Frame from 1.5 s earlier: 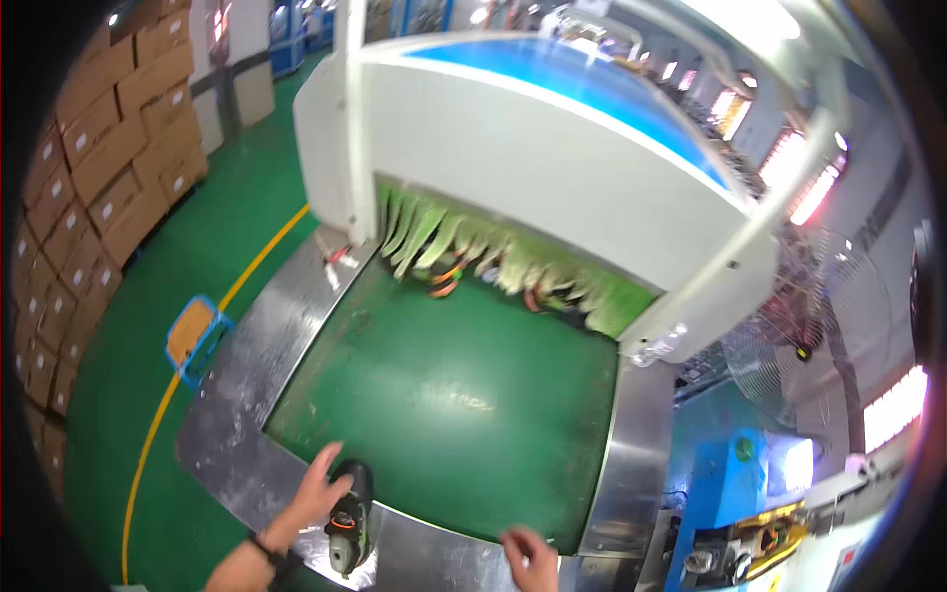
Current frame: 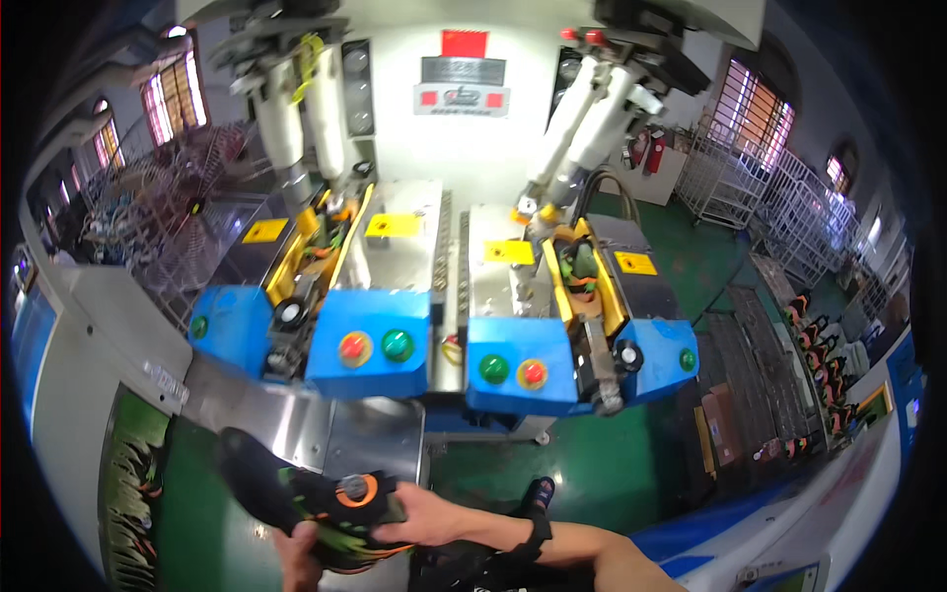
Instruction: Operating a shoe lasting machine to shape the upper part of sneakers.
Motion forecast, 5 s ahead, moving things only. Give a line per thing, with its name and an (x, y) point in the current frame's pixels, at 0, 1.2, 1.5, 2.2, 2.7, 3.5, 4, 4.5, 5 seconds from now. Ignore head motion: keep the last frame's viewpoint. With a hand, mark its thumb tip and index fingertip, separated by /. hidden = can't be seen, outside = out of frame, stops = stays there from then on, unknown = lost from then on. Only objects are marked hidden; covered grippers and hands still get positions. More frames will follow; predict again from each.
black sneaker with green and orange trim: (314, 503) (651, 312) (569, 267) stops
black sneaker with green and orange trim: (580, 271) (592, 265) (499, 422) (427, 497) (406, 507) (415, 478) (398, 511) (353, 582) (351, 578)
left hand: (309, 528)/(299, 485) (560, 304)/(540, 279) (499, 509)/(456, 461) (416, 535)/(404, 523) (387, 537)/(379, 523) (399, 511)/(387, 485) (384, 546)/(361, 521) (391, 577)/(358, 583) outside
right hand: (375, 535)/(358, 503) (671, 350)/(664, 345) (576, 256)/(569, 259) (563, 273)/(570, 259) (565, 291)/(567, 271) (551, 345)/(552, 329) (411, 423)/(406, 391) (430, 533)/(417, 525) (397, 589)/(386, 564)

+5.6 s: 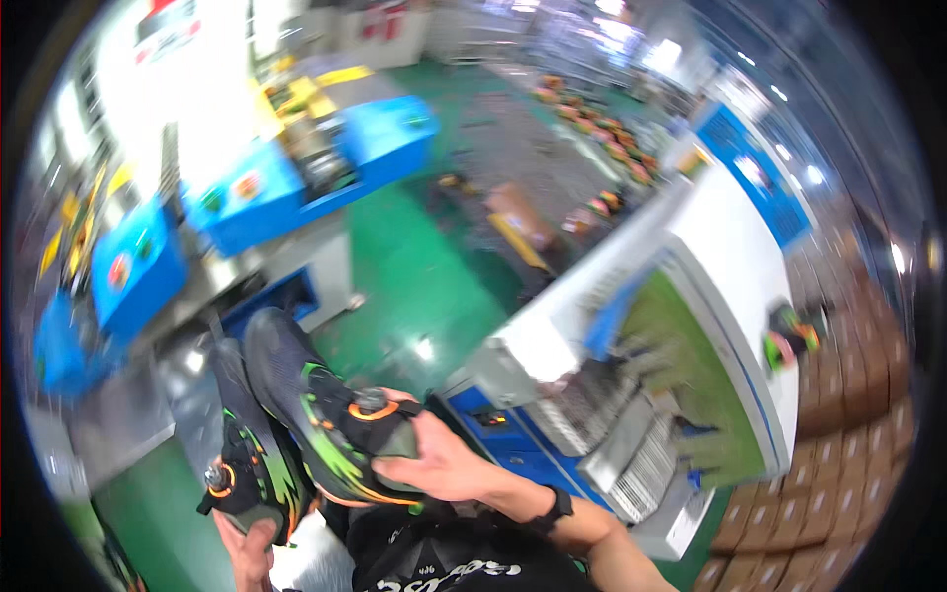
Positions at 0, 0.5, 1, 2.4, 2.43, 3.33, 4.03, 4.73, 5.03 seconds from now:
black sneaker with green and orange trim: (254, 451) (640, 399) (629, 392) hidden hidden hidden hidden hidden hidden
black sneaker with green and orange trim: (333, 414) (667, 463) hidden hidden hidden hidden hidden hidden hidden
black sneaker with green and orange trim: (74, 211) (74, 211) (74, 211) (74, 211) (74, 211) (74, 211) (84, 228) (138, 484) (167, 448)
black sneaker with green and orange trim: hidden hidden hidden (191, 576) (199, 571) (158, 324) (121, 236) (105, 231) (100, 232)
left hand: (278, 531)/(232, 476) (604, 421)/(607, 375) (513, 433)/(519, 399) outside outside (166, 351)/(155, 339) (86, 227)/(89, 223) (178, 529)/(177, 526) (189, 480)/(197, 499)
right hand: (389, 469)/(383, 397) (671, 468)/(689, 454) (571, 432)/(566, 420) (174, 561)/(154, 548) (183, 558)/(166, 544) (199, 313)/(188, 296) (140, 232)/(150, 216) (103, 230)/(111, 215) (94, 228)/(107, 209)

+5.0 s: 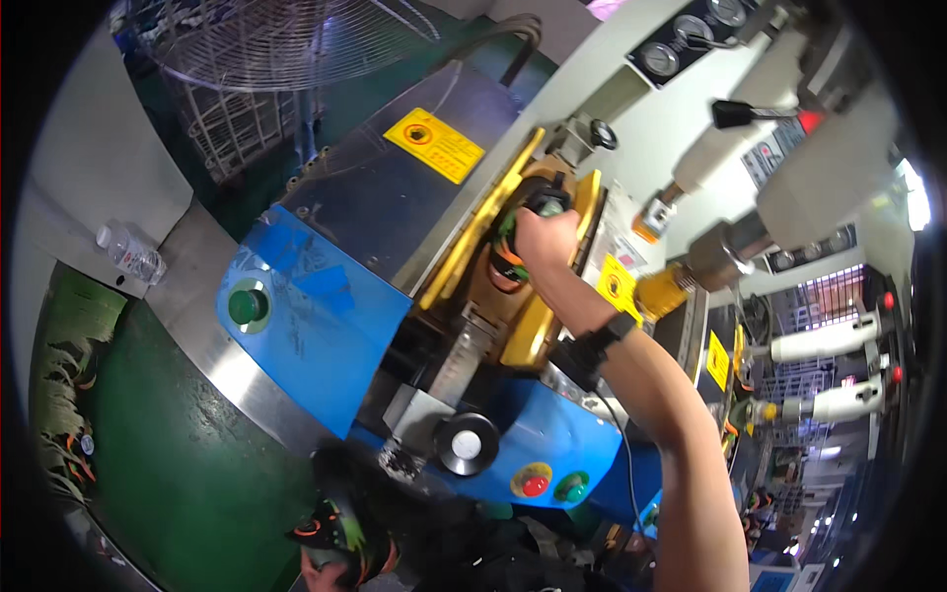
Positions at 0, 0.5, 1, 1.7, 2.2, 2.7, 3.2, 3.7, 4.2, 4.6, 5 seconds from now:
black sneaker with green and orange trim: (349, 525) outside outside outside outside outside hidden outside hidden hidden hidden
black sneaker with green and orange trim: (525, 234) (566, 272) stops
left hand: (342, 564)/(309, 536) (361, 583)/(332, 538) outside outside outside outside outside outside outside (291, 589)/(281, 572) (204, 553)/(187, 550)
right hand: (524, 215)/(554, 220) (535, 483)/(577, 438) (509, 585)/(482, 546) outside outside unknown

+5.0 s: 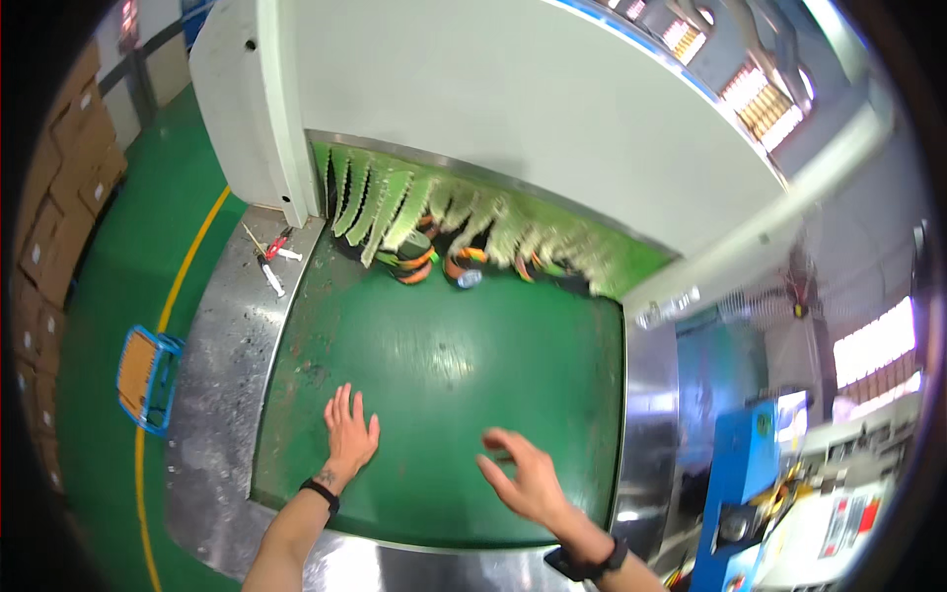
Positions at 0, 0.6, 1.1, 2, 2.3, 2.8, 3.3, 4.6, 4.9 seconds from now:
black sneaker with green and orange trim: hidden hidden hidden outside outside hidden outside (560, 588) (559, 581)
black sneaker with green and orange trim: (410, 256) (414, 401) outside hidden hidden outside outside hidden hidden
left hand: (373, 420)/(359, 395) (365, 418)/(352, 393) (586, 584)/(590, 522) outside outside unknown
right hand: (484, 460)/(489, 437) (430, 417)/(442, 396) outside outside unknown

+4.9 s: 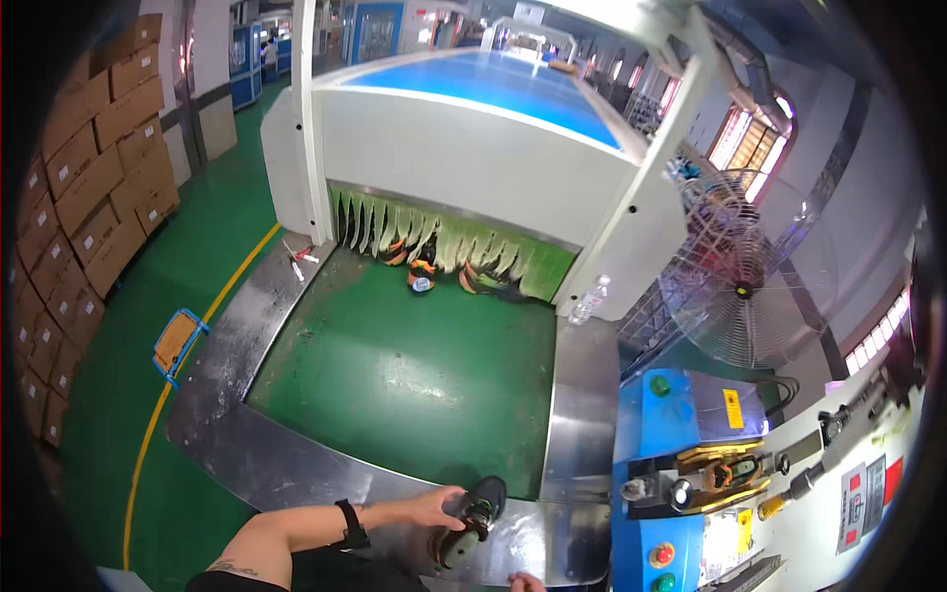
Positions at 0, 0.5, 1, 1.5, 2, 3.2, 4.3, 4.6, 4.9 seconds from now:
black sneaker with green and orange trim: (729, 474) (729, 474) (729, 474) (729, 474) (729, 474) (582, 386) hidden hidden hidden
black sneaker with green and orange trim: (485, 281) (485, 281) (453, 358) (431, 451) outside (747, 467) (770, 437) stops
left hand: (457, 520)/(463, 495) (368, 386)/(366, 369) (378, 387)/(375, 369) (403, 438)/(443, 446) (574, 591)/(581, 568) (538, 381)/(548, 371) (600, 528)/(606, 486) (616, 510)/(618, 490) (610, 506)/(611, 486)
right hand: (517, 583)/(520, 575) (484, 305)/(488, 274) (469, 366)/(484, 361) (476, 522)/(537, 484) outside (752, 483)/(754, 486) (711, 457)/(732, 445) (675, 442)/(697, 430) (662, 450)/(680, 441)

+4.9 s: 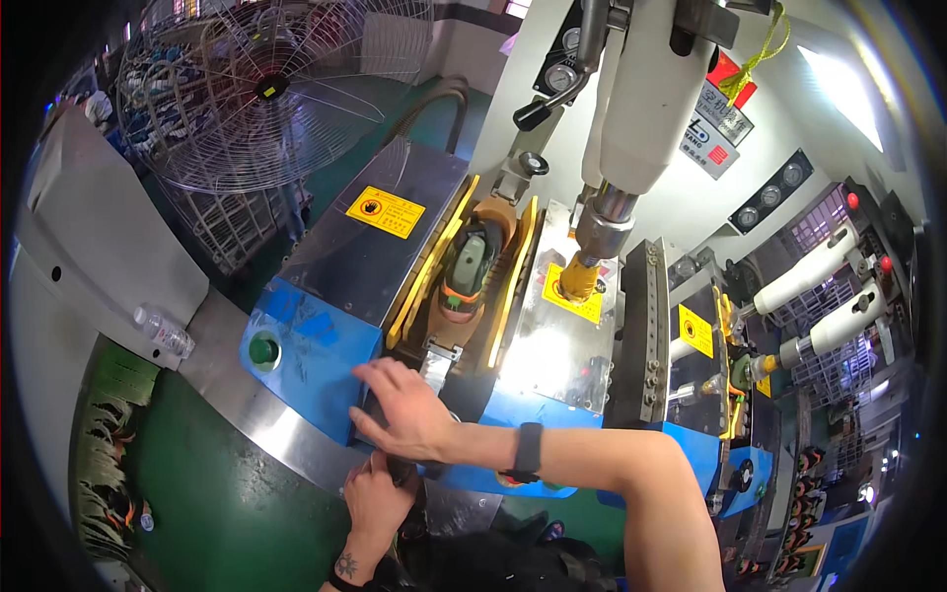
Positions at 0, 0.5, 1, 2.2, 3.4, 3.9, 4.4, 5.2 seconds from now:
black sneaker with green and orange trim: (365, 576) (365, 576) (365, 576) (365, 576) outside outside outside hidden
black sneaker with green and orange trim: hidden hidden hidden (402, 492) outside outside stops
black sneaker with green and orange trim: (469, 269) (474, 263) (463, 256) (486, 260) stops
black sneaker with green and orange trim: (116, 518) (116, 518) (116, 518) (116, 518) (116, 518) (123, 517) outside outside
left hand: (412, 471)/(387, 457) (413, 480)/(385, 459) (419, 483)/(376, 455) (434, 546)/(386, 518) outside outside outside outside/(541, 586)
right hand: (361, 407)/(366, 362) (468, 260)/(493, 251) (447, 273)/(470, 253) (543, 498)/(554, 452) outside (112, 513)/(96, 496) outside/(243, 587) outside/(584, 579)

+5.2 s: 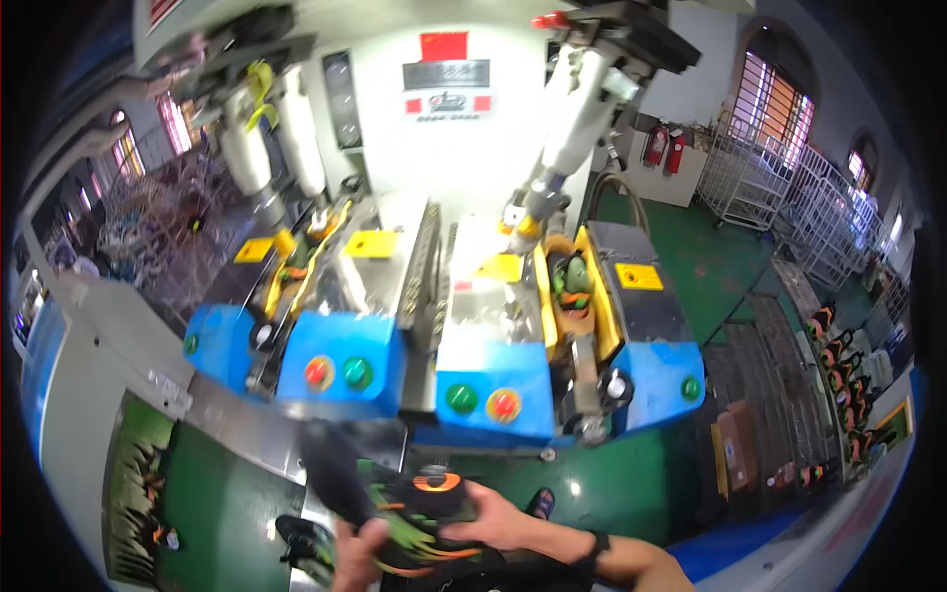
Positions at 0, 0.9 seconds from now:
black sneaker with green and orange trim: (388, 503) (690, 371)
left hand: (375, 527)/(358, 485) (565, 267)/(555, 259)
right hand: (437, 533)/(428, 493) (690, 417)/(688, 401)

